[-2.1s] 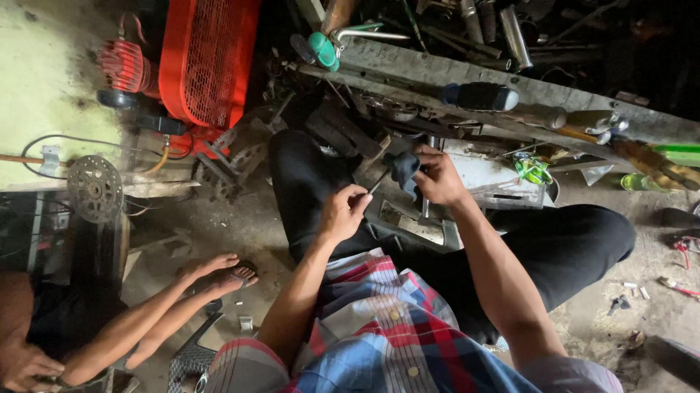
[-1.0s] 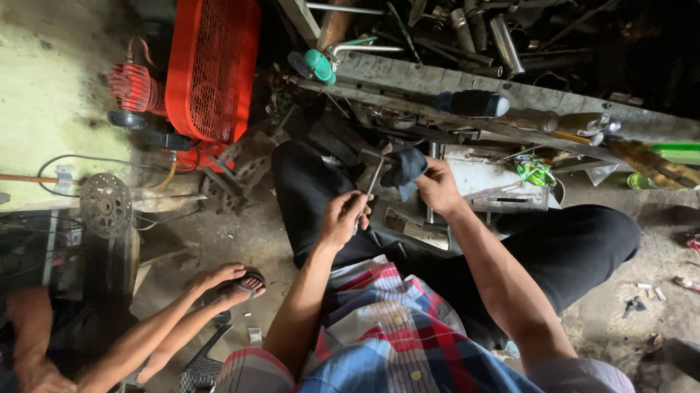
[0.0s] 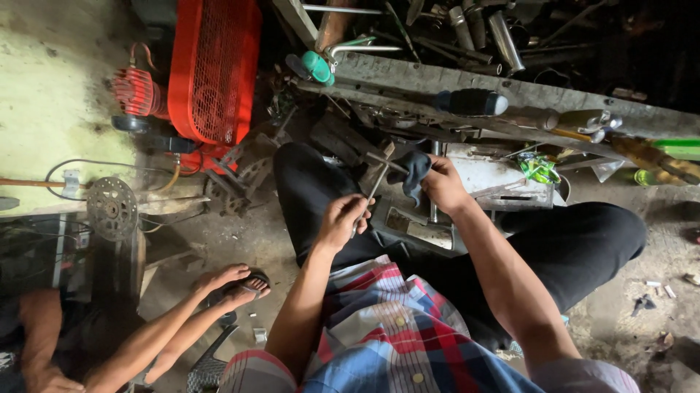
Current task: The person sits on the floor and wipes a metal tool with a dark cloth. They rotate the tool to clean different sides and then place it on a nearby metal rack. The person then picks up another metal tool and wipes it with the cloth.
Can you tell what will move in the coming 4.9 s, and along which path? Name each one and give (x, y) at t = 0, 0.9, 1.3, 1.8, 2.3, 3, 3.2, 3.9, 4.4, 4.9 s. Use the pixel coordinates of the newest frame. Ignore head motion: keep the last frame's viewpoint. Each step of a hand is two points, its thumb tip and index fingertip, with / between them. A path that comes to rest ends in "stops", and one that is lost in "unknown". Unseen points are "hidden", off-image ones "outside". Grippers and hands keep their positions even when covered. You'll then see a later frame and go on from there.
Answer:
metal T-handle socket wrench: (374, 189) (383, 199) (388, 207) (397, 218) (397, 216) (416, 183) (422, 181) (439, 186) (435, 190) (419, 191)
dark cloth: (412, 170) (422, 185) (427, 195) (412, 183) (414, 184) (410, 175) (419, 173) (422, 177) (420, 175) (410, 161)
left hand: (363, 202)/(371, 204) (368, 211)/(375, 213) (372, 219)/(378, 216) (383, 225)/(390, 224) (383, 231)/(394, 226) (419, 195)/(415, 193) (419, 194)/(419, 192) (429, 209)/(442, 211) (431, 212)/(431, 215) (411, 203)/(417, 209)
right hand: (416, 169)/(412, 171) (421, 185)/(418, 182) (435, 186)/(432, 186) (425, 173)/(419, 173) (426, 181)/(417, 177) (425, 173)/(405, 172) (431, 162)/(411, 161) (440, 157)/(429, 163) (438, 159)/(424, 155) (435, 154)/(435, 152)

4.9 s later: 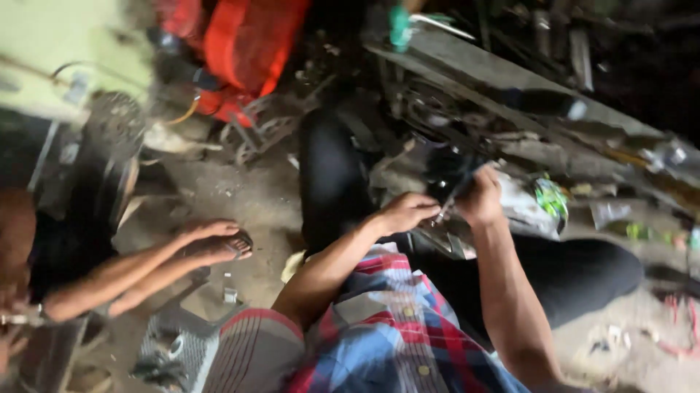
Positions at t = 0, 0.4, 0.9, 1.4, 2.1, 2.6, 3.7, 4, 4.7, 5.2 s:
metal T-handle socket wrench: (451, 201) (454, 192) (443, 184) (437, 185) (467, 190) (446, 187) (405, 158) (394, 160) (390, 150) (396, 155)
dark cloth: (451, 169) (462, 165) (456, 163) (446, 167) (472, 171) (459, 162) (414, 185) (411, 185) (426, 185) (427, 177)
left hand: (439, 210)/(443, 217) (440, 206)/(450, 210) (435, 204)/(435, 193) (432, 204)/(433, 195) (440, 217)/(451, 218) (435, 207)/(440, 204) (403, 152)/(408, 151) (384, 143)/(383, 137) (405, 162)/(400, 159) (402, 158)/(403, 160)
right hand: (478, 169)/(479, 167) (481, 161)/(467, 159) (464, 163)/(453, 171) (452, 169)/(444, 171) (492, 168)/(474, 162) (470, 162)/(460, 168) (419, 188)/(411, 191) (418, 189)/(414, 180) (425, 183)/(425, 179) (430, 185)/(427, 174)

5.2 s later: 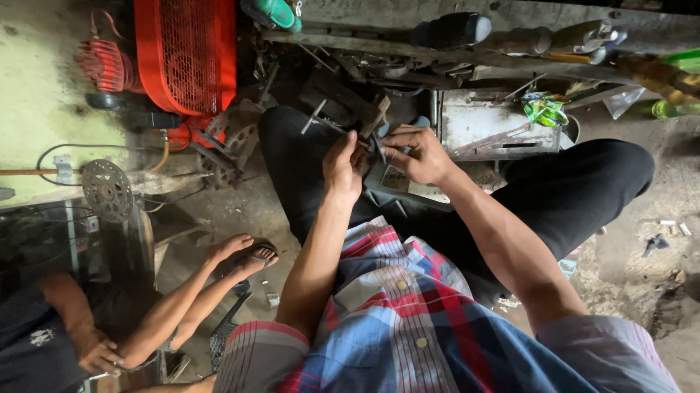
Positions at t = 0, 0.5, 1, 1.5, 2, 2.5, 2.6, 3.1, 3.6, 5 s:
metal T-handle socket wrench: (346, 134) (357, 139) (359, 144) (367, 141) (343, 134) (376, 131) (383, 136) (357, 160) (368, 162) (376, 147)
dark cloth: (377, 147) (386, 133) (384, 140) (395, 147) (385, 150) (396, 169) (394, 178) (403, 149) (402, 156) (402, 132)
left hand: (352, 135)/(356, 136) (374, 149)/(378, 148) (378, 155)/(378, 156) (385, 156)/(387, 154) (358, 153)/(361, 152) (392, 159)/(393, 154) (397, 164)/(398, 160) (364, 185)/(368, 174) (355, 170)/(358, 163) (371, 157)/(369, 152)
right hand: (383, 155)/(376, 144) (390, 135)/(382, 126) (383, 146)/(385, 135) (395, 154)/(388, 125) (409, 157)/(400, 149) (395, 186)/(398, 186) (404, 192)/(399, 189) (397, 139)/(388, 148) (386, 141)/(386, 154) (398, 135)/(393, 130)

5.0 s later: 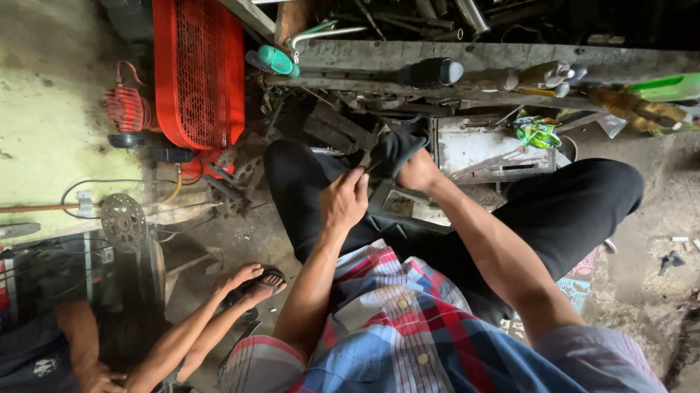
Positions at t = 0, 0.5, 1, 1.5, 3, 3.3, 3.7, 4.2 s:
metal T-handle socket wrench: (370, 166) (380, 167) (380, 167) (370, 163) (365, 168) (376, 179) (377, 180) (372, 174)
dark cloth: (395, 151) (401, 144) (404, 165) (406, 161) (414, 137) (396, 148) (405, 164) (418, 170)
left hand: (365, 175)/(364, 170) (374, 180)/(372, 173) (371, 179)/(369, 173) (364, 176)/(363, 173) (359, 181)/(371, 188) (368, 181)/(380, 195) (367, 182)/(371, 203) (365, 178)/(372, 196)
right hand: (391, 154)/(387, 150) (390, 156)/(382, 148) (402, 143)/(393, 142) (400, 162)/(389, 148) (408, 134)/(406, 135) (386, 154)/(377, 141) (395, 154)/(393, 163) (403, 172)/(403, 158)

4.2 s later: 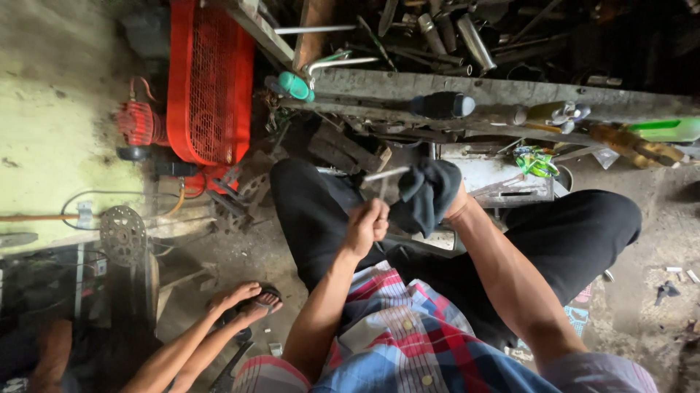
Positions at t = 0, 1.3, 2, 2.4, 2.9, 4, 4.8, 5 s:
metal T-handle socket wrench: (382, 194) (367, 196) (363, 211) (377, 190) (376, 190) (371, 200) (375, 199) (373, 193)
dark cloth: (428, 193) (392, 193) (385, 207) (397, 190) stops
left hand: (375, 199)/(380, 216) (383, 201)/(375, 187) (366, 192)/(365, 189) (375, 199)/(371, 218) (379, 198)/(384, 222) (379, 180)/(376, 180) (369, 182)/(371, 181) (366, 180)/(365, 182)
right hand: (412, 195)/(413, 181) (392, 202)/(383, 198) (388, 219)/(377, 210) (397, 201)/(386, 192) (394, 208)/(387, 204) (394, 206)/(386, 191) (394, 207)/(383, 197) (398, 200)/(387, 196)

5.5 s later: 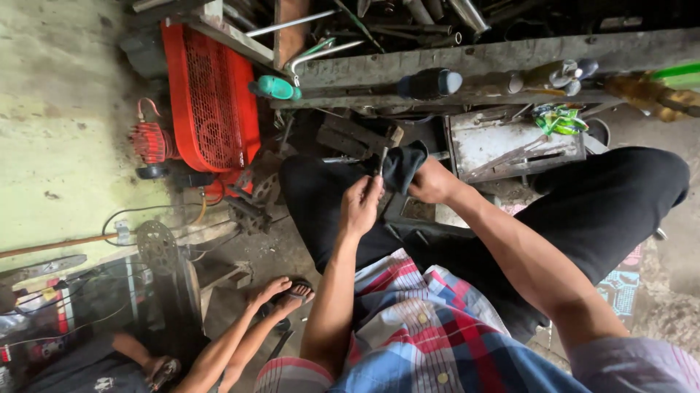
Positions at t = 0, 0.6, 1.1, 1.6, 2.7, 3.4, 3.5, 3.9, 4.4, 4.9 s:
metal T-handle socket wrench: (381, 168) (379, 167) (378, 181) (377, 185) (383, 185) (373, 183) (368, 182) (351, 181) (353, 170) (356, 168)
dark cloth: (401, 167) (400, 168) (397, 178) (401, 184) (407, 180) (406, 179) (409, 178) (407, 178) (403, 186) (404, 186)
left hand: (379, 178)/(380, 193) (377, 173)/(380, 195) (387, 201)/(370, 157) (391, 205)/(366, 158) (397, 208)/(370, 160) (385, 204)/(351, 160) (373, 203)/(338, 159) (338, 194)/(305, 162) (350, 179)/(344, 155) (363, 174)/(367, 165)
right hand: (400, 179)/(395, 176) (396, 181)/(390, 178) (398, 187)/(388, 184) (396, 197)/(385, 181) (397, 192)/(389, 187) (397, 188)/(392, 189) (399, 188)/(395, 189) (402, 188)/(393, 186) (401, 190)/(393, 190) (399, 194)/(395, 193)

